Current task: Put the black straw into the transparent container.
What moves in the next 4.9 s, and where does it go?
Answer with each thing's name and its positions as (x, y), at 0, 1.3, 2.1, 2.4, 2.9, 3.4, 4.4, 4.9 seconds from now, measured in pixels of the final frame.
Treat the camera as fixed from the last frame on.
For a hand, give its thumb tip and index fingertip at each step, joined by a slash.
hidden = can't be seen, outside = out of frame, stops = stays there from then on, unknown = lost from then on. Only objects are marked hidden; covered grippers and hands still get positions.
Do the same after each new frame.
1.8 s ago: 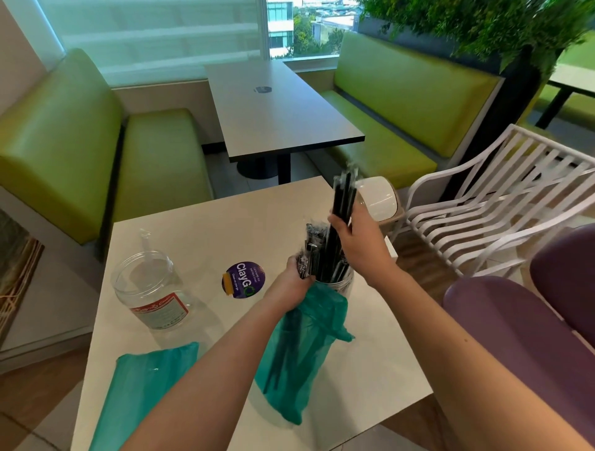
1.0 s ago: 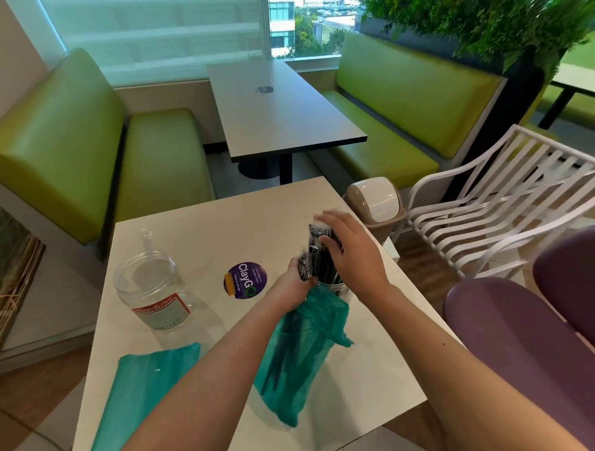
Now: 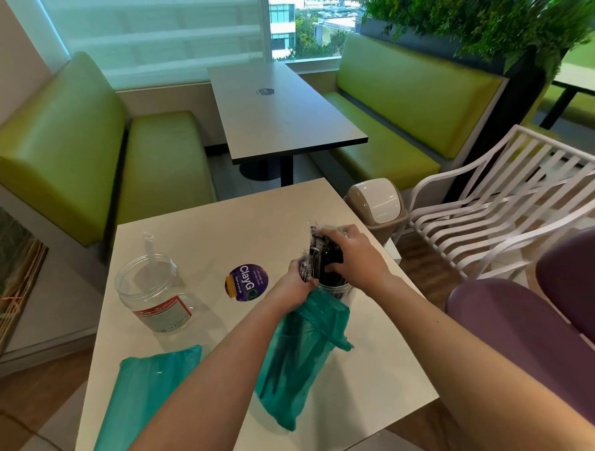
bunch of wrapped black straws: (287, 337) (285, 322) (291, 331) (295, 334) (299, 326) (327, 254) (354, 229) (333, 256)
left hand: (317, 277)/(302, 256) (299, 272)/(297, 271) (287, 291)/(286, 283) (290, 290)/(297, 282) (289, 287)/(296, 281) (298, 279)/(301, 277) (319, 276)/(304, 256) (318, 276)/(302, 257)
right hand: (329, 269)/(320, 230) (305, 282)/(309, 275) (292, 302)/(290, 290) (288, 302)/(287, 297) (298, 293)/(293, 289) (324, 238)/(319, 238) (349, 219)/(356, 218) (330, 260)/(344, 215)

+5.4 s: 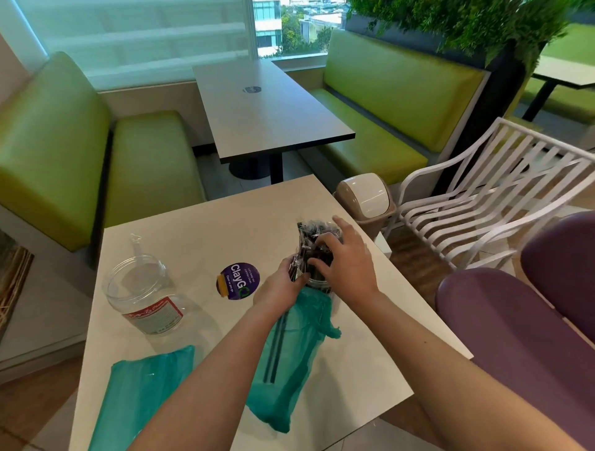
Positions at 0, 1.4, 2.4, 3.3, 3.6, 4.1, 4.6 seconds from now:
thin green plastic bag: (288, 355) (281, 346) (289, 346) (295, 332) stops
small bunch of wrapped black straws: (279, 331) (276, 320) (298, 307) (338, 218) (330, 234) hidden hidden
left hand: (307, 271)/(292, 253) (283, 266)/(295, 270) (294, 295)/(296, 263) (316, 273)/(295, 250) (315, 274)/(294, 255) stops
right hand: (314, 260)/(319, 243) (278, 301)/(278, 294) (292, 282)/(293, 284) (335, 199)/(336, 198) (321, 228)/(326, 223) (311, 248)/(302, 211) (298, 258)/(308, 218)

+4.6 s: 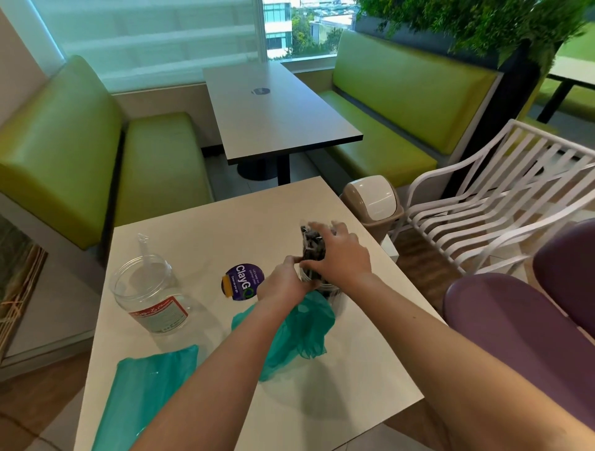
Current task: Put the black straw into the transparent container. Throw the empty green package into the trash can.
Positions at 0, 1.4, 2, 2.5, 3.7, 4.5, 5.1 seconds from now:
thin green plastic bag: (297, 332) (264, 327) (267, 327) (265, 348) (250, 307) (269, 333) (272, 333)
left hand: (319, 278)/(297, 260) (283, 265)/(282, 266) (280, 332)/(272, 316) (274, 343)/(267, 327) (251, 298)/(246, 291) (248, 318)/(252, 303) (242, 324)/(252, 311)
right hand: (302, 261)/(313, 221) (265, 326)/(285, 280) (280, 285)/(284, 274) (260, 314)/(266, 294) (252, 346)/(266, 307) (287, 301)/(273, 309) (278, 328)/(276, 313)

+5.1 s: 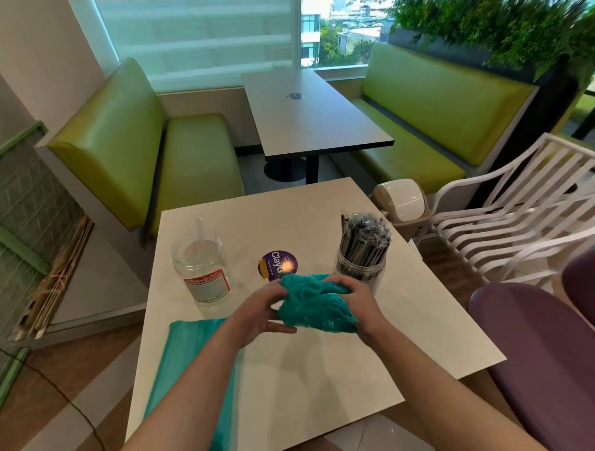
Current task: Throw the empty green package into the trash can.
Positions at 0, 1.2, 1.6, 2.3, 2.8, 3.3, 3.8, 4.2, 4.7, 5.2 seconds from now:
thin green plastic bag: (316, 302) (322, 311) (370, 328) (476, 328) (463, 257) (437, 215) (417, 202) (399, 212) hidden hidden
white trash can swing lid: (404, 200) (404, 200) (404, 200) (404, 200) (404, 200) (404, 200) (404, 200) (398, 184) (405, 198) (405, 198)
left hand: (290, 291)/(297, 283) (315, 305)/(314, 310) (373, 313)/(367, 318) (472, 317)/(466, 312) (465, 242)/(451, 250) (430, 205)/(421, 210) (404, 201)/(388, 193) (394, 204)/(387, 190) (404, 210)/(397, 203) (417, 243)/(412, 238)
right hand: (322, 298)/(320, 285) (308, 330)/(326, 304) (379, 319)/(379, 311) (480, 342)/(472, 315) (470, 257)/(466, 248) (446, 217)/(442, 207) (425, 201)/(421, 194) (407, 210)/(405, 208) (414, 213)/(409, 212) (430, 242)/(425, 236)

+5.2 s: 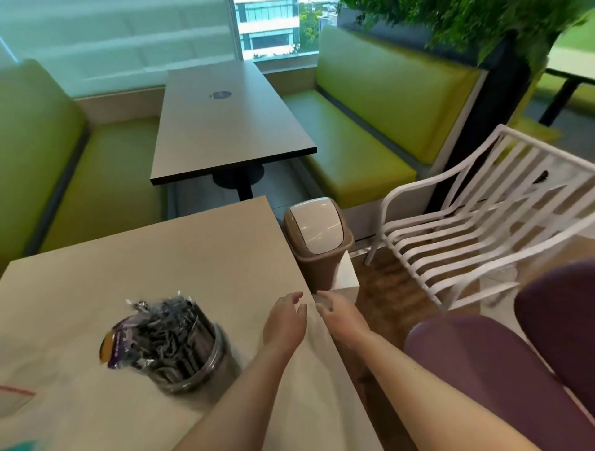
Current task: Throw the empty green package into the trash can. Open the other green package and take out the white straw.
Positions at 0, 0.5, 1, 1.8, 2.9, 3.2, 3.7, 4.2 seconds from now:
green package of white straws: (17, 446) (17, 446) (17, 446) outside (93, 426) (64, 426) (45, 430) (43, 429)
left hand: (302, 303)/(301, 291) (246, 424)/(250, 406) outside outside outside outside outside outside
right hand: (316, 302)/(317, 289) (266, 415)/(267, 395) outside outside outside/(15, 432) outside outside outside

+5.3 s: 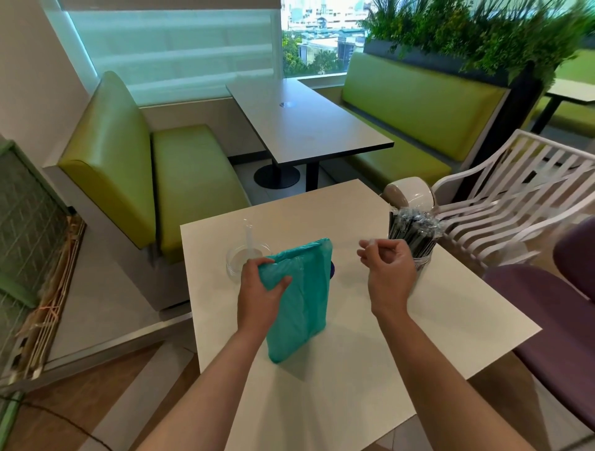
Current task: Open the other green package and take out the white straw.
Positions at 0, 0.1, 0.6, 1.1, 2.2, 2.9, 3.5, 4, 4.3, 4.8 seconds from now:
green package of white straws: (299, 298) (301, 298) (301, 299) (297, 287) (324, 324) (317, 317) (314, 297) (313, 291) (311, 291) (311, 295)
left hand: (289, 274)/(270, 261) (290, 273)/(271, 261) (295, 268)/(273, 257) (298, 256)/(267, 246) (319, 317)/(320, 291) (314, 312)/(304, 283) (305, 247)/(300, 241) (278, 239)/(283, 231) (287, 240)/(300, 231) (288, 278)/(305, 236)
right hand: (372, 242)/(374, 243) (379, 239)/(381, 241) (330, 267)/(336, 269) (283, 309)/(302, 278) (352, 297)/(337, 282) (324, 272)/(323, 265) (317, 247)/(321, 232) (331, 239)/(319, 235) (330, 248)/(312, 234) (322, 272)/(315, 251)

